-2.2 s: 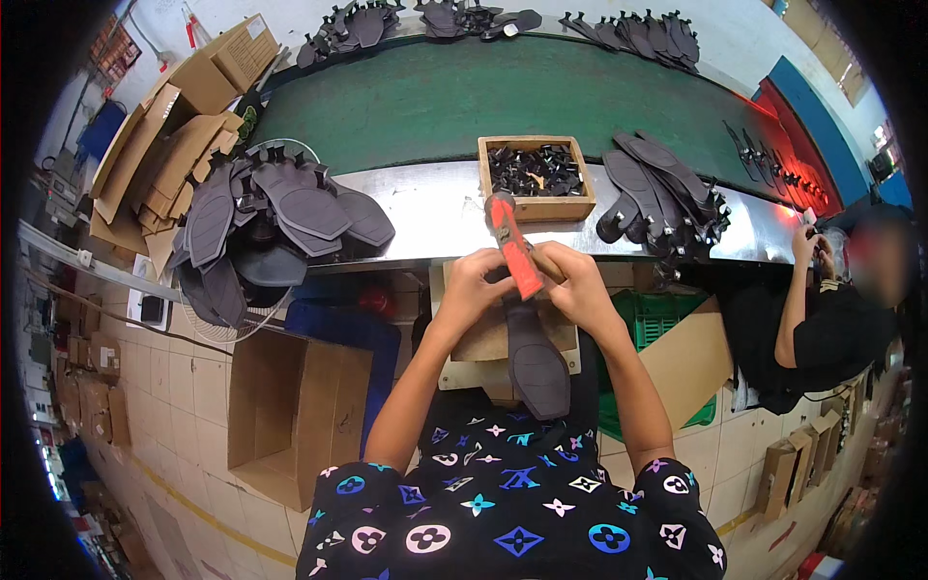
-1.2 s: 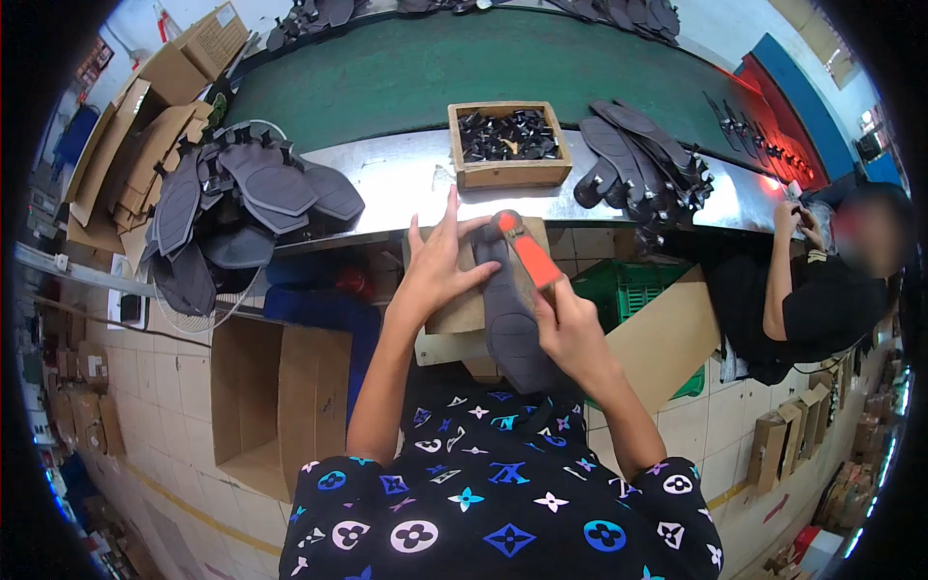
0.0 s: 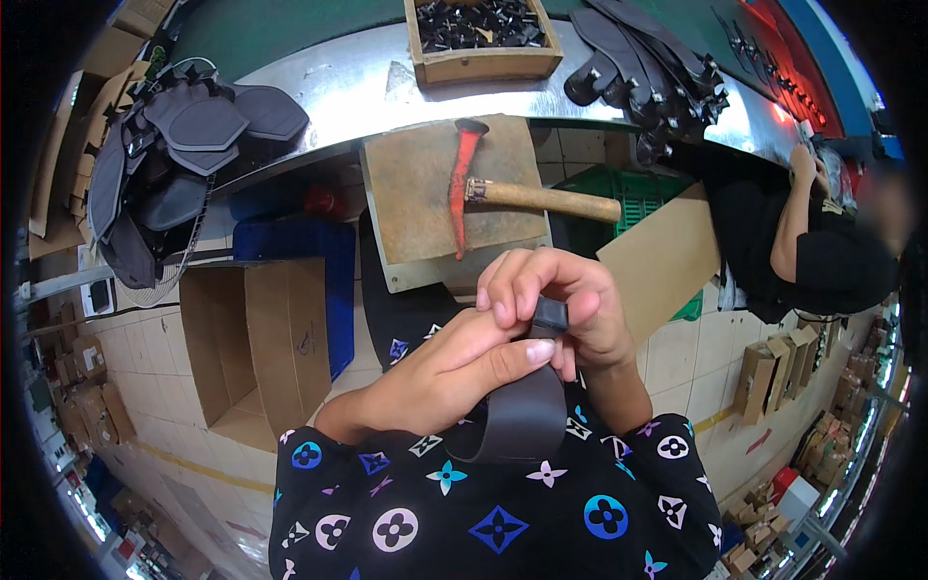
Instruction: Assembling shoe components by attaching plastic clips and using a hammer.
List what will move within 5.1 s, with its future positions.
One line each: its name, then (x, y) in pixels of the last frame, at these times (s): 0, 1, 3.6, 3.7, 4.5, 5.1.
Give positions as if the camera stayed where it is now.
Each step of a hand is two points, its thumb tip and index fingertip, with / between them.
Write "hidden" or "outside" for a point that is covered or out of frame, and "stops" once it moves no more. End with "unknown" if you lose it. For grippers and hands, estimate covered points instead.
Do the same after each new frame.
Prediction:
red-headed hammer with wooden handle: (500, 193) (500, 193) (500, 193) (500, 193) (577, 268) (672, 231)
dark heeled shoe sole: (525, 409) (533, 432) hidden hidden hidden hidden
dark heeled shoe sole: hidden hidden (394, 141) (354, 109) (448, 218) (448, 218)
small black plastic heel tip: (548, 312) (560, 345) hidden hidden hidden hidden
left hand: (545, 341)/(566, 364) (552, 370)/(559, 402) (449, 116)/(403, 67) (353, 106)/(345, 87) (447, 27)/(439, 23) (479, 18)/(477, 9)
right hand: (598, 295)/(518, 315) (622, 327)/(532, 350) (580, 123)/(493, 106) (507, 178)/(584, 93) (563, 287)/(561, 288) (628, 221)/(616, 210)

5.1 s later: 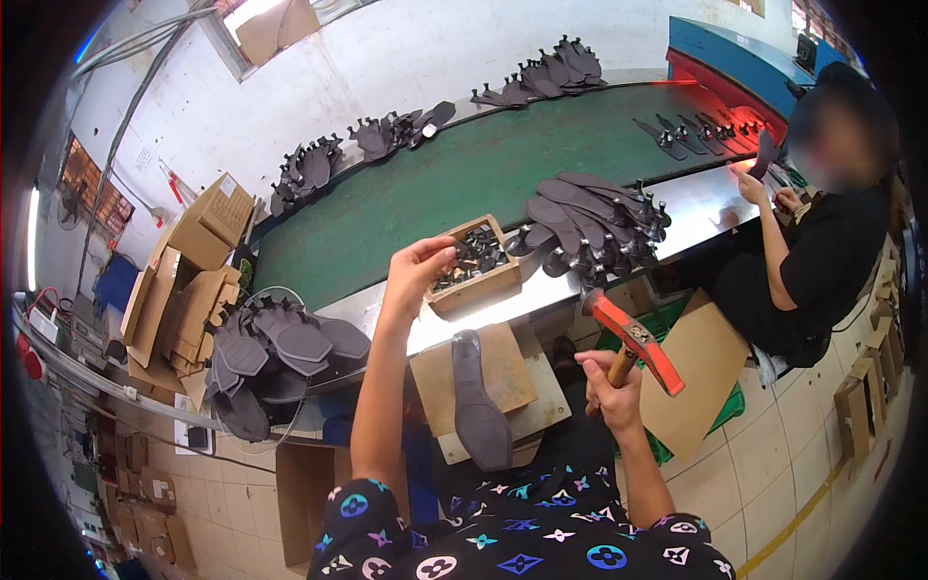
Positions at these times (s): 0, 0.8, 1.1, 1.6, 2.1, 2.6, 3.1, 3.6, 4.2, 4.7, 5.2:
red-headed hammer with wooden handle: (628, 352) (509, 315) (471, 300) (453, 341) (474, 335) (481, 375) (513, 356) (485, 383) stops
dark heeled shoe sole: (477, 400) (484, 401) (494, 405) (512, 412) (510, 413) (515, 414) (517, 418) (531, 501) (566, 482) (288, 364) hidden
small black plastic heel tip: (457, 246) (479, 351) (468, 338) (467, 345) (467, 351) (470, 355) (473, 359) (492, 431) (516, 429) hidden hidden
left hand: (452, 259)/(452, 250) (459, 337)/(445, 317) (471, 350)/(466, 334) (471, 359)/(460, 343) (470, 361)/(470, 346) (482, 370)/(427, 315) (475, 381)/(475, 362) (489, 452)/(509, 464) (512, 443)/(544, 431) (264, 352)/(253, 336) (246, 336)/(230, 330)
right hand: (586, 362)/(578, 358) (486, 363)/(487, 347) (473, 337)/(474, 327) (474, 355)/(467, 340) (494, 373)/(488, 338) (502, 399)/(493, 361) (522, 388)/(511, 352) (498, 419)/(483, 402) (521, 422)/(509, 430) (612, 320)/(600, 312) (624, 230)/(628, 220)

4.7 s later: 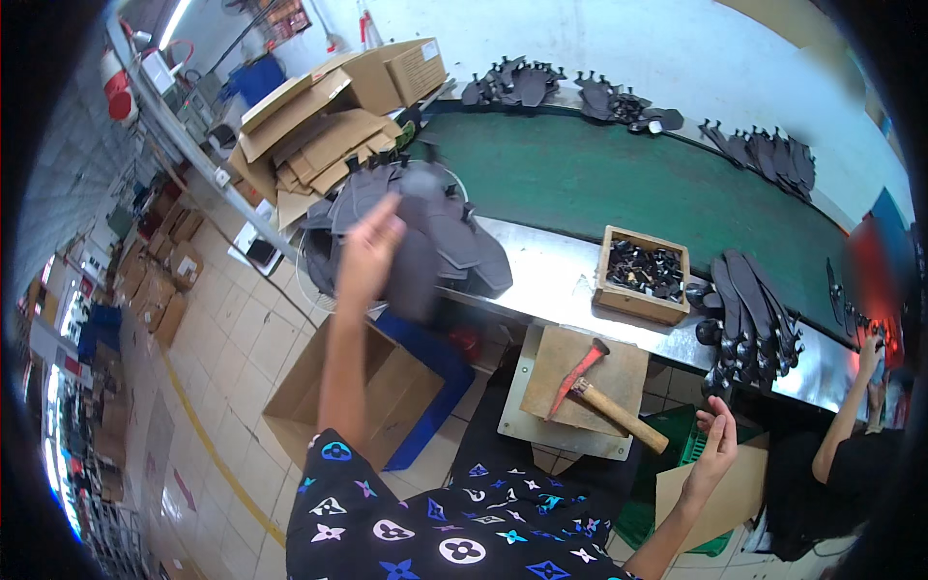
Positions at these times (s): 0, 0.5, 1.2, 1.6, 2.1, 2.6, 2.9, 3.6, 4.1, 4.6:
red-headed hammer with wooden handle: (596, 396) (596, 396) (596, 396) (597, 411) (701, 527) (693, 492) (687, 476) (701, 459) (720, 388) (687, 354)
dark heeled shoe sole: hidden hidden (633, 279) (491, 344) (584, 388) (584, 388) (584, 388) (584, 388) (584, 388) (569, 386)
small black plastic heel tip: hidden hidden hidden hidden hidden hidden hidden hidden (659, 354) (636, 359)
left hand: (403, 226)/(398, 202) (378, 194)/(363, 179) (584, 354)/(589, 248) (535, 351)/(485, 278) (618, 291)/(620, 275) (631, 261)/(630, 255) (623, 252)/(622, 247) (624, 256)/(623, 256) (647, 356)/(649, 344) (598, 326)/(593, 312)
right hand: (723, 413)/(716, 398) (771, 343)/(777, 337) (663, 305)/(649, 272) (610, 452)/(637, 436) (663, 517)/(655, 529) (656, 486)/(653, 499) (653, 472)/(650, 484) (661, 456)/(656, 470) (658, 394)/(661, 376) (636, 371)/(641, 363)

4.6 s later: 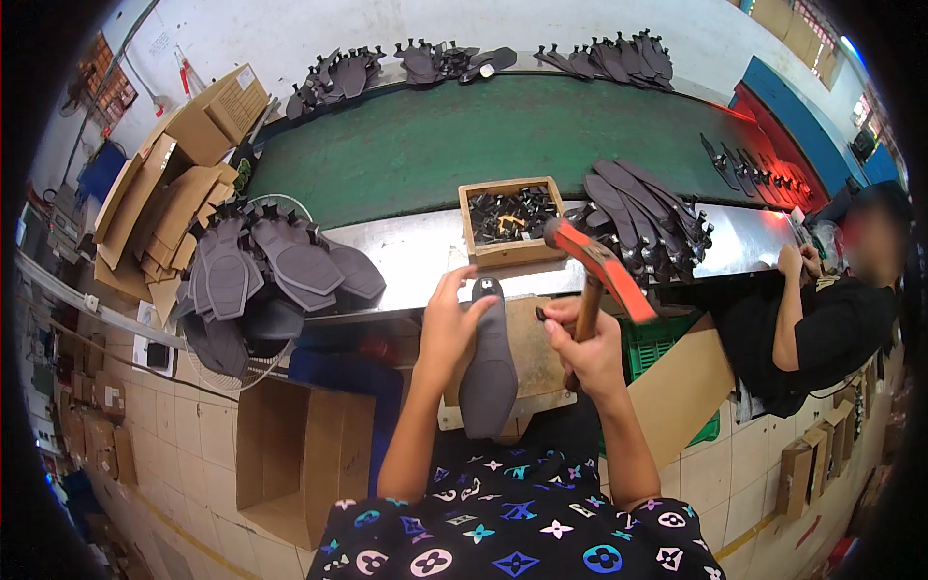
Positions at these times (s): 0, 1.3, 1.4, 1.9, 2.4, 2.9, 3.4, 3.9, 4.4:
red-headed hammer with wooden handle: (593, 289) (544, 326) (578, 319) (695, 379) (527, 327) (509, 373) stops
dark heeled shoe sole: (489, 361) (514, 389) (512, 388) (512, 384) (517, 455) (524, 520) (514, 557) (512, 556) (500, 471)
small black plastic heel tip: (541, 313) (507, 312) (505, 312) (504, 309) (515, 384) (558, 468) (555, 518) (550, 513) (483, 390)
left hand: (491, 295)/(481, 282) (502, 324)/(506, 306) (503, 328)/(502, 302) (513, 342)/(485, 286) (516, 408)/(520, 402) (540, 486)/(560, 492) (524, 539)/(538, 533) (525, 533)/(529, 526) (489, 415)/(508, 421)
right hand: (546, 326)/(548, 315) (556, 364)/(560, 332) (579, 369)/(584, 331) (593, 383)/(595, 349) (551, 355)/(552, 329) (566, 479)/(547, 452) (550, 531)/(549, 496) (553, 518)/(542, 493) (527, 398)/(506, 369)

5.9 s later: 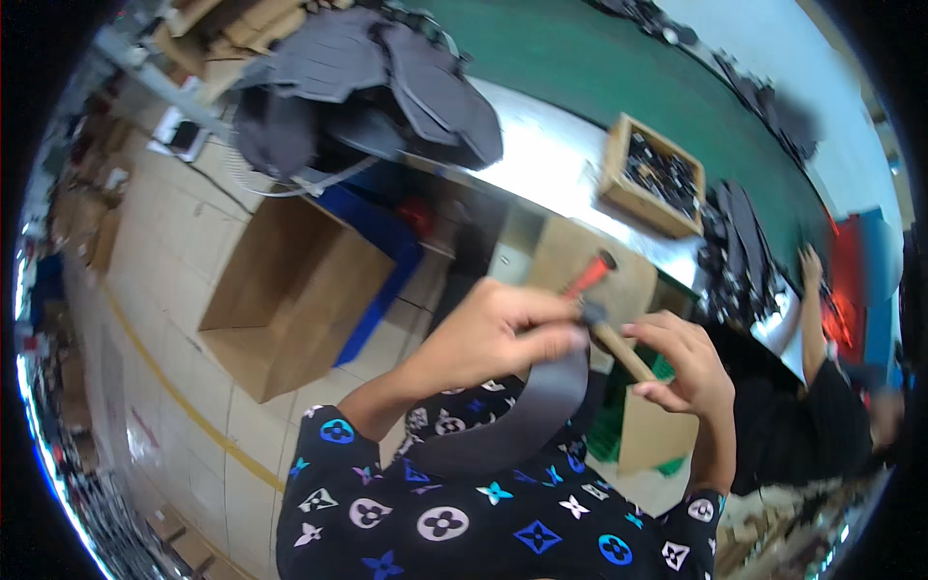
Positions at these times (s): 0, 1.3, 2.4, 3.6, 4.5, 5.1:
red-headed hammer with wooden handle: (600, 322) (600, 322) (593, 336) (731, 367) (638, 238) (606, 254)
dark heeled shoe sole: hidden hidden (619, 298) (638, 343) (575, 336) (577, 338)
left hand: (561, 341)/(560, 323) (227, 129)/(210, 128) (606, 252)/(580, 192) (714, 240)/(726, 237) (598, 265)/(605, 250) (594, 266)/(599, 246)
right hand: (624, 395)/(628, 335) (760, 302)/(770, 304) (607, 359)/(635, 333) (705, 360)/(712, 326) (623, 267)/(624, 254) (618, 280)/(626, 259)

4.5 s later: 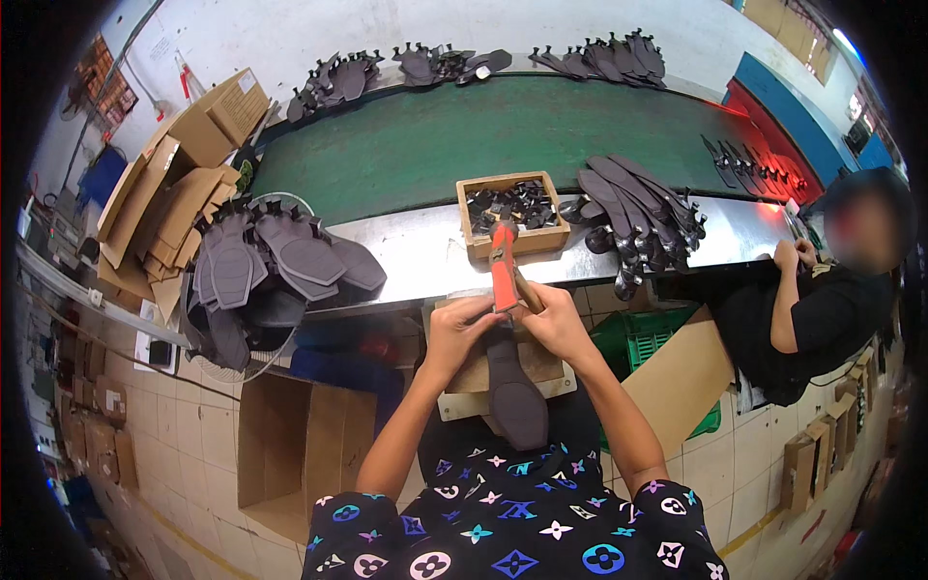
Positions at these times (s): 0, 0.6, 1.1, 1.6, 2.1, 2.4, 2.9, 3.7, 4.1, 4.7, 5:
red-headed hammer with wooden handle: (512, 275) (492, 305) (521, 320) (574, 345) (548, 310) (506, 344) stops
dark heeled shoe sole: (512, 381) (515, 381) (516, 381) (515, 379) (525, 432) (521, 468) (502, 485) (264, 280) hidden hidden hidden
dark heeled shoe sole: hidden hidden hidden hidden hidden hidden hidden hidden hidden (531, 204) (423, 289)
small black plastic heel tip: hidden hidden hidden (501, 312) (520, 367) (525, 400) (523, 419) hidden hidden hidden hidden
left hand: (496, 316)/(495, 301) (493, 319)/(489, 301) (497, 320)/(497, 304) (501, 338)/(466, 272) (514, 390)/(522, 383) (519, 418)/(539, 432) (514, 436)/(539, 444) (244, 268)/(227, 252) (207, 252)/(198, 247) (477, 310)/(435, 232) (435, 303)/(399, 265)
right hand: (508, 307)/(508, 295) (511, 319)/(507, 299) (534, 361)/(536, 332) (557, 377)/(556, 355) (557, 337)/(559, 314) (529, 380)/(523, 355) (529, 434)/(500, 405) (556, 331)/(554, 285) (616, 296)/(611, 286) (557, 207)/(542, 209) (521, 359)/(546, 297)

